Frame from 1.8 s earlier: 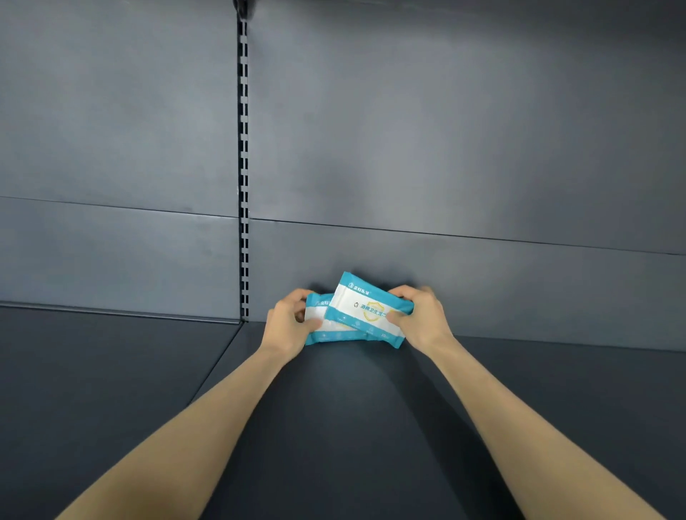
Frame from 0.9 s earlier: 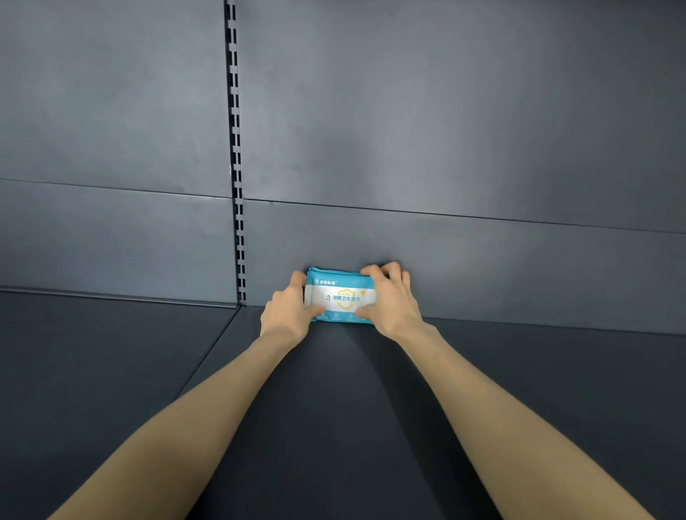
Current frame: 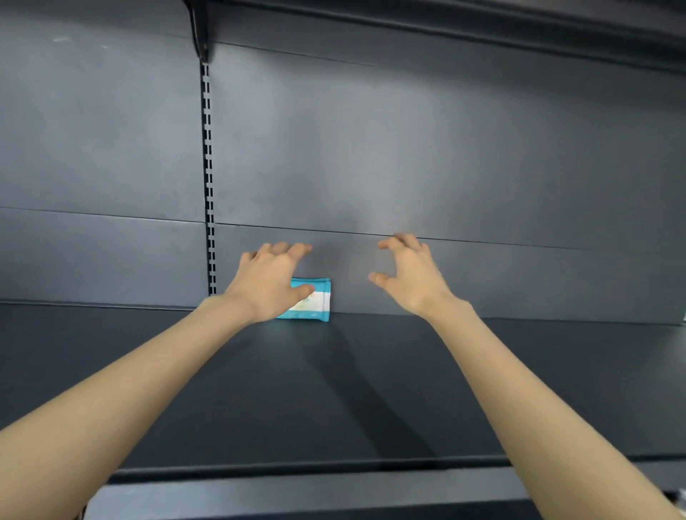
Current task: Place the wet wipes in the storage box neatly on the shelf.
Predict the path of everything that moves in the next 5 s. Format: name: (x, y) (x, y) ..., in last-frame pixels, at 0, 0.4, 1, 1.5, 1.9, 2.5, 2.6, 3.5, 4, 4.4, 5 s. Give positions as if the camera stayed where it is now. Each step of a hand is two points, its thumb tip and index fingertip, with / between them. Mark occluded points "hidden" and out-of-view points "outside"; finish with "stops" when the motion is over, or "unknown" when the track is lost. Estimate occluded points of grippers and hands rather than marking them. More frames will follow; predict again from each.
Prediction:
teal and white wet wipes pack: hidden hidden outside outside outside outside outside outside outside (259, 489) (269, 313)
teal and white wet wipes pack: hidden hidden outside outside outside outside outside outside outside (357, 452) (324, 316)
left hand: (314, 279)/(309, 239) (501, 378)/(480, 308) outside outside outside outside outside outside outside (233, 480)/(252, 429) (272, 323)/(271, 309)
right hand: (373, 269)/(379, 239) (560, 353)/(555, 308) outside outside outside outside outside outside outside (360, 452)/(360, 403) (316, 315)/(325, 303)

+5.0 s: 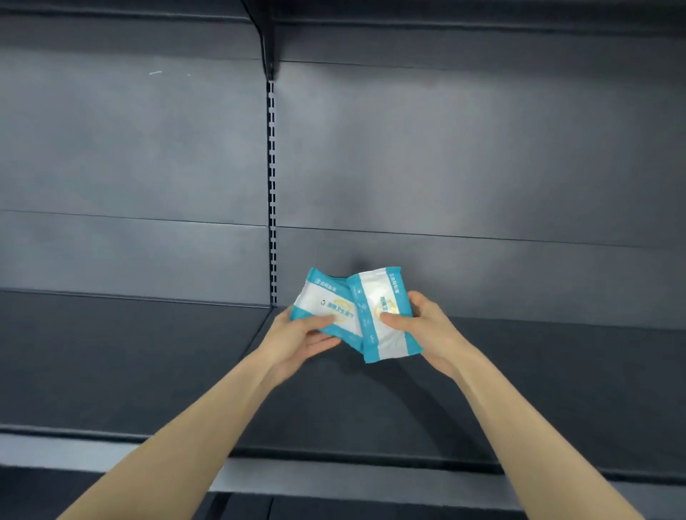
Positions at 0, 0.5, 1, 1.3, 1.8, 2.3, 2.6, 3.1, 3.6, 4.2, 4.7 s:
teal and white wet wipes pack: (331, 310) (347, 308) (344, 302) hidden hidden hidden hidden hidden hidden hidden hidden
teal and white wet wipes pack: (385, 314) (376, 297) (370, 296) (353, 304) (348, 304) (349, 302) (357, 307) stops
left hand: (334, 319)/(333, 306) (333, 317)/(327, 303) (336, 311)/(323, 298) (337, 316)/(324, 302) (334, 310)/(321, 296) (331, 296)/(323, 268) (365, 284)/(358, 242) outside/(516, 467) outside outside outside
right hand: (377, 312)/(384, 301) (376, 297)/(385, 287) (375, 297)/(375, 285) (356, 301)/(355, 283) (362, 310)/(361, 277) (369, 292)/(373, 260) (414, 279)/(417, 241) outside/(632, 451) outside outside outside

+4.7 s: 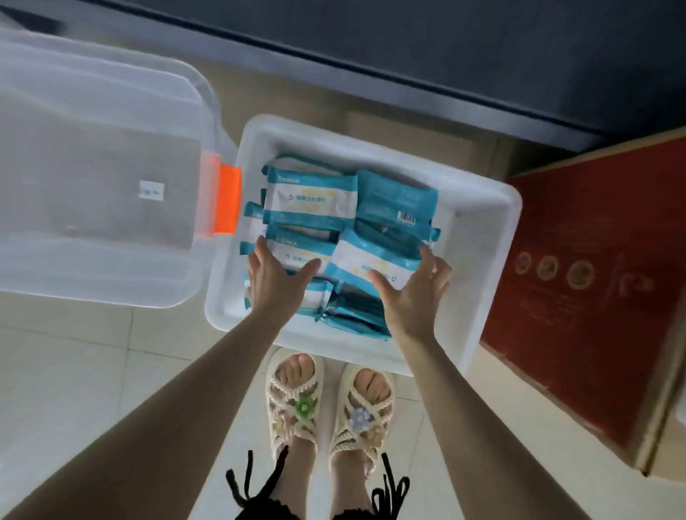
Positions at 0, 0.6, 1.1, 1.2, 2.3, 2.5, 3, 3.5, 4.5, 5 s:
teal and white wet wipes pack: (373, 259) (400, 277) hidden hidden hidden hidden hidden hidden hidden hidden
left hand: (318, 260)/(267, 235) (300, 242)/(288, 235) unknown
right hand: (365, 269)/(415, 245) (401, 271)/(417, 267) unknown

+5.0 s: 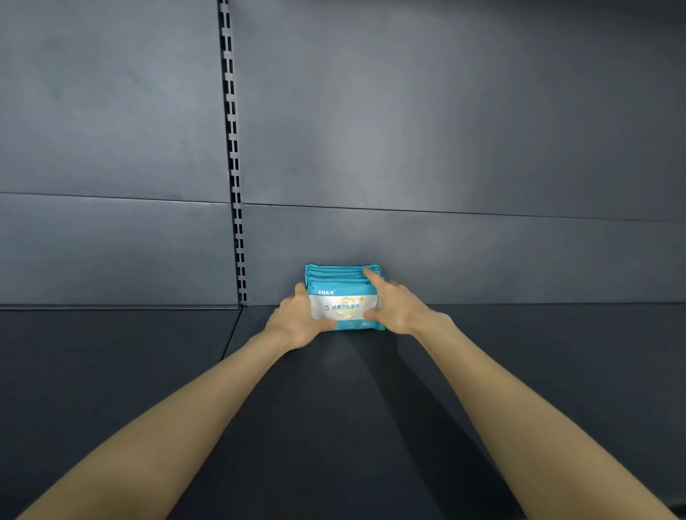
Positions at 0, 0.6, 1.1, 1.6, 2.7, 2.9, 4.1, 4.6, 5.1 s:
left hand: (334, 324)/(310, 293) (464, 305)/(428, 215) outside outside outside outside outside unknown
right hand: (366, 312)/(366, 264) (514, 293)/(509, 228) outside outside outside outside outside unknown

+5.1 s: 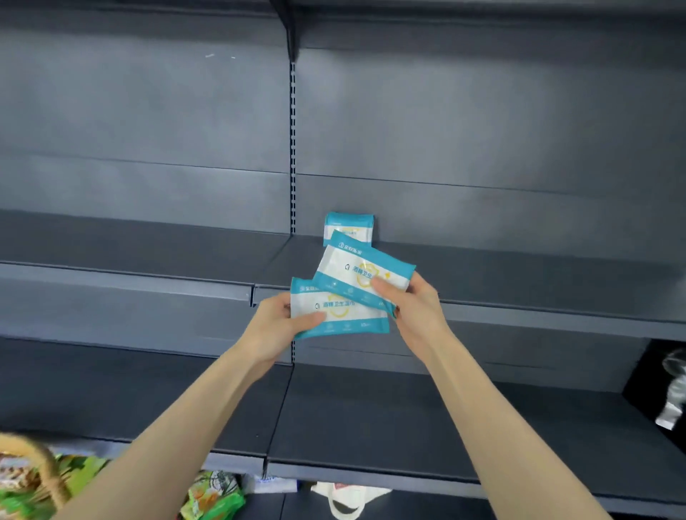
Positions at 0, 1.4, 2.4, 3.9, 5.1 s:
teal and white wet wipes pack: (340, 309) (339, 236) hidden hidden hidden
teal and white wet wipes pack: (363, 273) (360, 227) (348, 238) hidden hidden
left hand: (324, 318)/(323, 301) (339, 246)/(325, 226) (334, 240)/(324, 226) outside/(486, 506) outside
right hand: (371, 279)/(378, 268) (365, 229)/(371, 220) (356, 235)/(363, 211) outside/(548, 516) outside

